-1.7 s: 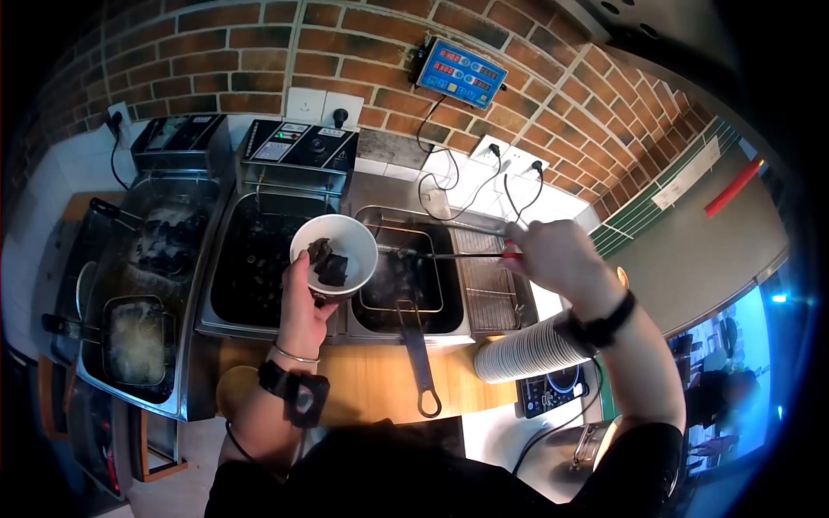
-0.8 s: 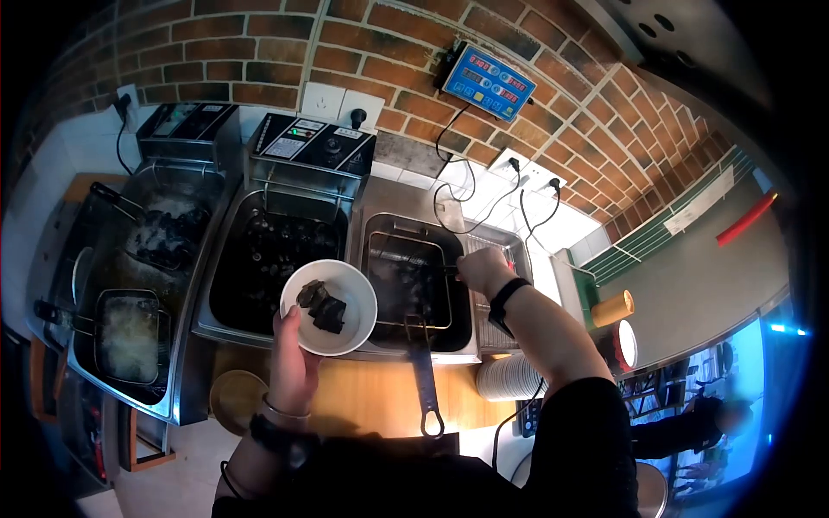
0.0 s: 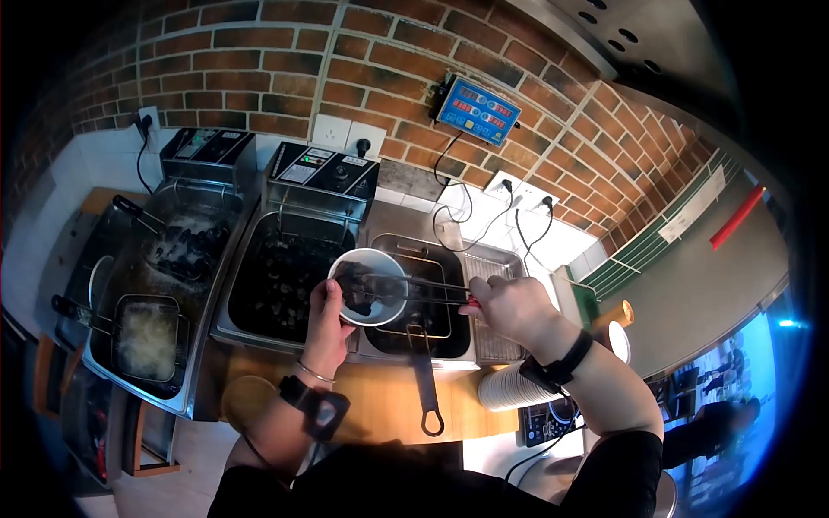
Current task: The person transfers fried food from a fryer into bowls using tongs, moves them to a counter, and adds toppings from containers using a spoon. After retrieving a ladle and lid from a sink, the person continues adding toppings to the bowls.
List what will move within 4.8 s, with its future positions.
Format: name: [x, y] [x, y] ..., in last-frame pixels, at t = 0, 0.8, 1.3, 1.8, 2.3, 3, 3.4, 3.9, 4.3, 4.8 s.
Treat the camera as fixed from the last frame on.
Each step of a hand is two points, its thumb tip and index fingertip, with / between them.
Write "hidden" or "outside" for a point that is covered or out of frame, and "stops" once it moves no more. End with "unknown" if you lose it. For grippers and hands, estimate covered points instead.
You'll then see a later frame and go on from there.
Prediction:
paper bowl with white interior: [367, 289] [366, 312] [375, 310] [333, 283] [330, 308] [347, 297] [366, 302] [346, 295] [342, 303] [345, 295]
metal tongs with red handles: [425, 293] [428, 306] [429, 309] [461, 292] [419, 280] [452, 277] [446, 309] [447, 292] [442, 297] [454, 277]
left hand: [327, 278]/[335, 273] [334, 293]/[336, 288] [345, 294]/[345, 294] [294, 276]/[311, 273] [289, 302]/[311, 290] [316, 287]/[316, 288] [334, 289]/[338, 291] [307, 288]/[324, 281] [303, 296]/[317, 288] [314, 286]/[314, 288]
right hand: [469, 308]/[489, 293] [467, 317]/[483, 300] [477, 318]/[473, 308] [486, 304]/[500, 285] [435, 289]/[441, 271] [497, 295]/[514, 284] [490, 322]/[507, 302] [465, 297]/[486, 293] [449, 301]/[464, 297] [490, 299]/[507, 292]

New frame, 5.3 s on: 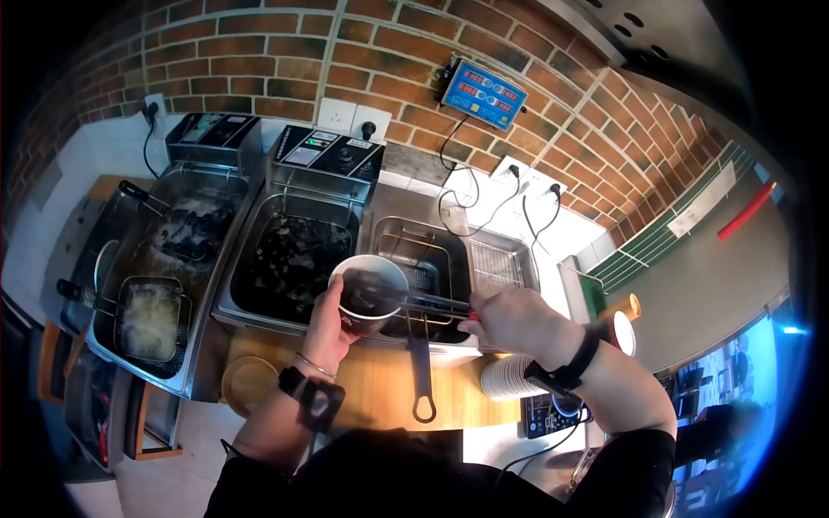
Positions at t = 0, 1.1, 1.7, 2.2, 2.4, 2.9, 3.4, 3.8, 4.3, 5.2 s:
paper bowl with white interior: [368, 291] [332, 268] [335, 266] [374, 278] [384, 289] [383, 269] [410, 297] [462, 339] [525, 508] outside
metal tongs with red handles: [421, 302] [425, 266] [445, 246] [416, 293] [410, 311] [464, 303] [440, 322] [529, 383] outside outside
left hand: [338, 274]/[357, 275] [285, 265]/[309, 260] [297, 260]/[307, 258] [342, 249]/[358, 262] [357, 261]/[369, 272] [355, 239]/[380, 251] [390, 262]/[402, 279] [433, 291]/[451, 307] [524, 471]/[525, 481] outside
right hand: [466, 325]/[486, 309] [432, 270]/[448, 264] [478, 267]/[497, 264] [468, 317]/[477, 309] [466, 336]/[470, 328] [508, 342]/[535, 331] [465, 364]/[488, 358] [579, 429]/[586, 418] outside outside

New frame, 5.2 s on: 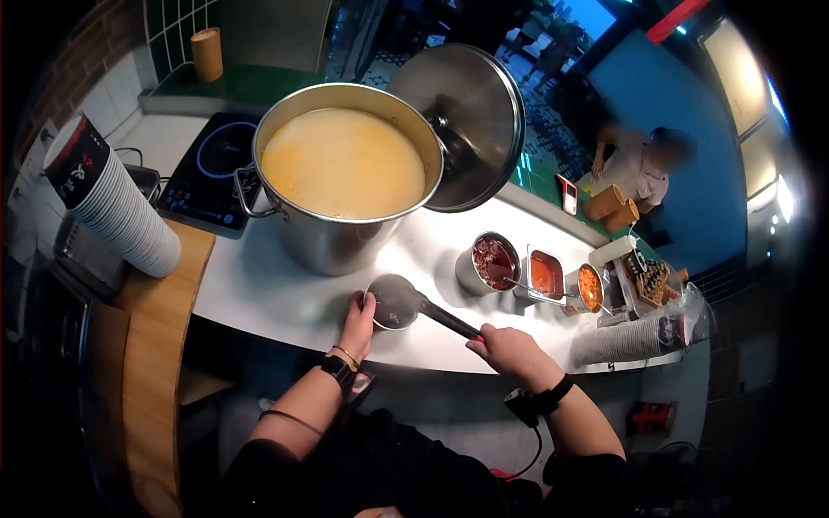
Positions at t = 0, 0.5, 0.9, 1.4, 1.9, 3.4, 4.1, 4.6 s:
metal tongs with red handles: [444, 317] [434, 321] [461, 341] [490, 406] [505, 436] [522, 482] [574, 431] [565, 427]
left hand: [367, 289]/[368, 289] [370, 287]/[367, 284] [319, 316]/[322, 316] [242, 308]/[246, 307] [333, 322]/[329, 318] [563, 357]/[563, 343] [573, 375]/[570, 352] [558, 369]/[553, 361]
right hand: [470, 341]/[487, 340] [453, 336]/[467, 335] [476, 377]/[486, 375] [484, 436]/[483, 443] [502, 452]/[491, 460] [515, 485]/[507, 493] [568, 441]/[562, 445] [561, 440]/[560, 444]

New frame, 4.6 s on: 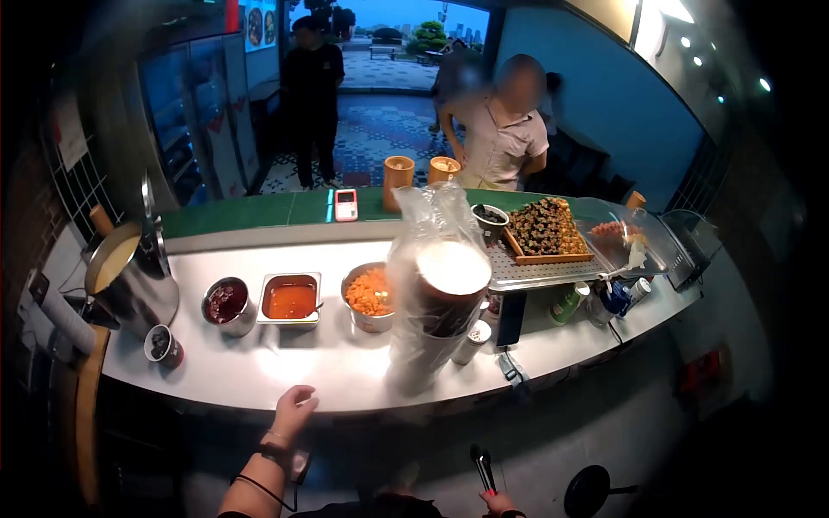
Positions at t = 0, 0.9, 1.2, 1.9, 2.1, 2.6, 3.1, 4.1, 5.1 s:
metal tongs with red handles: [484, 473] [240, 467] [162, 440] [43, 375] [32, 342] [18, 259] hidden hidden [28, 359]
paper bowl with white interior: [39, 286] [39, 286] [39, 286] [39, 286] [39, 286] [37, 284] [21, 270] hidden hidden
right hand: [477, 492]/[485, 497] [257, 483]/[268, 474] [174, 449]/[183, 439] [54, 393]/[56, 386] [40, 359]/[38, 346] [30, 278]/[28, 268] unknown

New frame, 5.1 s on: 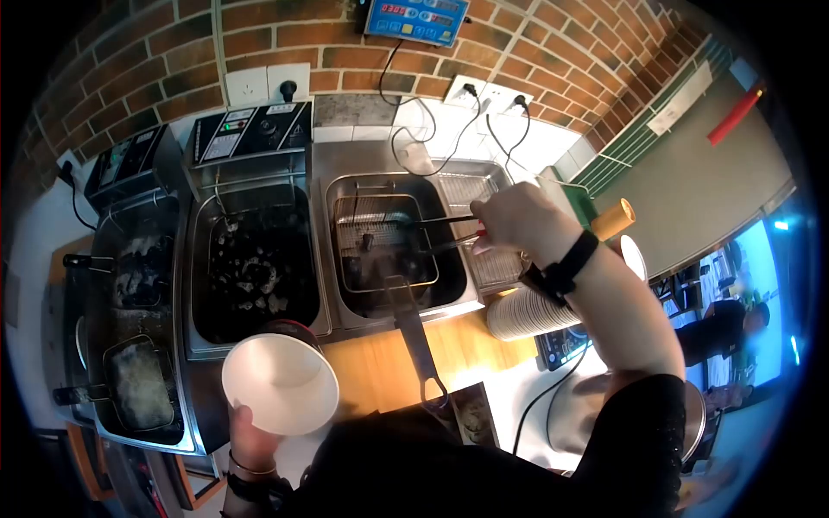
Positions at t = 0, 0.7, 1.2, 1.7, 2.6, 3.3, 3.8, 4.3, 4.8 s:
metal tongs with red handles: [449, 233] [426, 246] [445, 227] [401, 249] [435, 225] [420, 253] [409, 268] [423, 233] [471, 243]
paper bowl with white interior: [281, 379] [286, 368] [286, 285] [336, 261] [277, 264] [293, 288] [296, 290] [312, 259] [293, 249]
left hand: [243, 404]/[258, 359] [244, 375]/[265, 344] [244, 305]/[260, 283] [303, 275]/[303, 265] [256, 287]/[259, 274] [258, 308]/[268, 283] [261, 309]/[273, 284] [284, 275]/[286, 268] [268, 266]/[292, 257]
right hand: [479, 249]/[492, 217] [451, 255]/[460, 236] [487, 228]/[496, 217] [480, 249]/[499, 222] [471, 243]/[495, 214] [435, 254]/[473, 258] [423, 266]/[444, 264] [480, 265]/[504, 250] [509, 285]/[529, 258]

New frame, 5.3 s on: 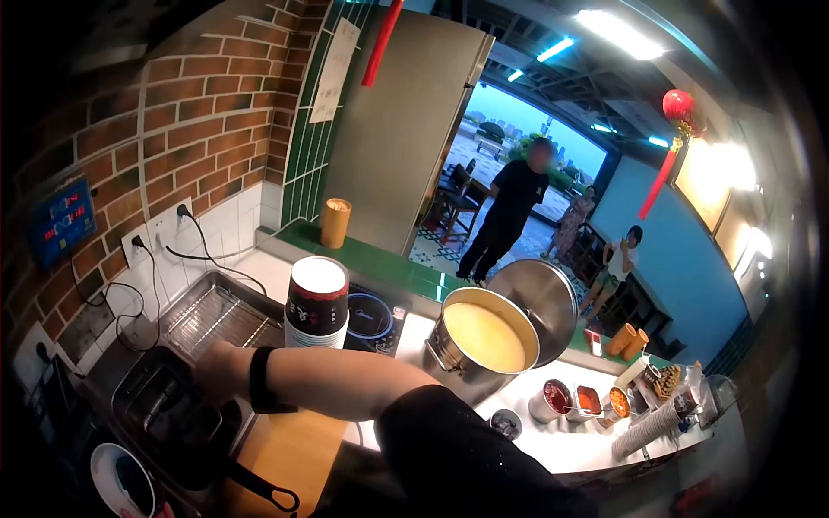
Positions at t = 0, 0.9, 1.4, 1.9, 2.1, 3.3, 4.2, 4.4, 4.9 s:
metal tongs with red handles: [169, 399] [167, 394] [156, 412] [154, 433] [156, 433] [159, 476] [145, 400] [162, 417] [176, 428]
paper bowl with white interior: [123, 482] outside outside outside outside [163, 504] [125, 516] outside outside
right hand: [217, 402]/[213, 379] [184, 386]/[172, 360] [182, 401]/[165, 381] [167, 413]/[155, 403] [172, 415]/[159, 404] [175, 446]/[171, 423] [159, 382]/[153, 353] [169, 390]/[157, 378] [183, 401]/[177, 394]

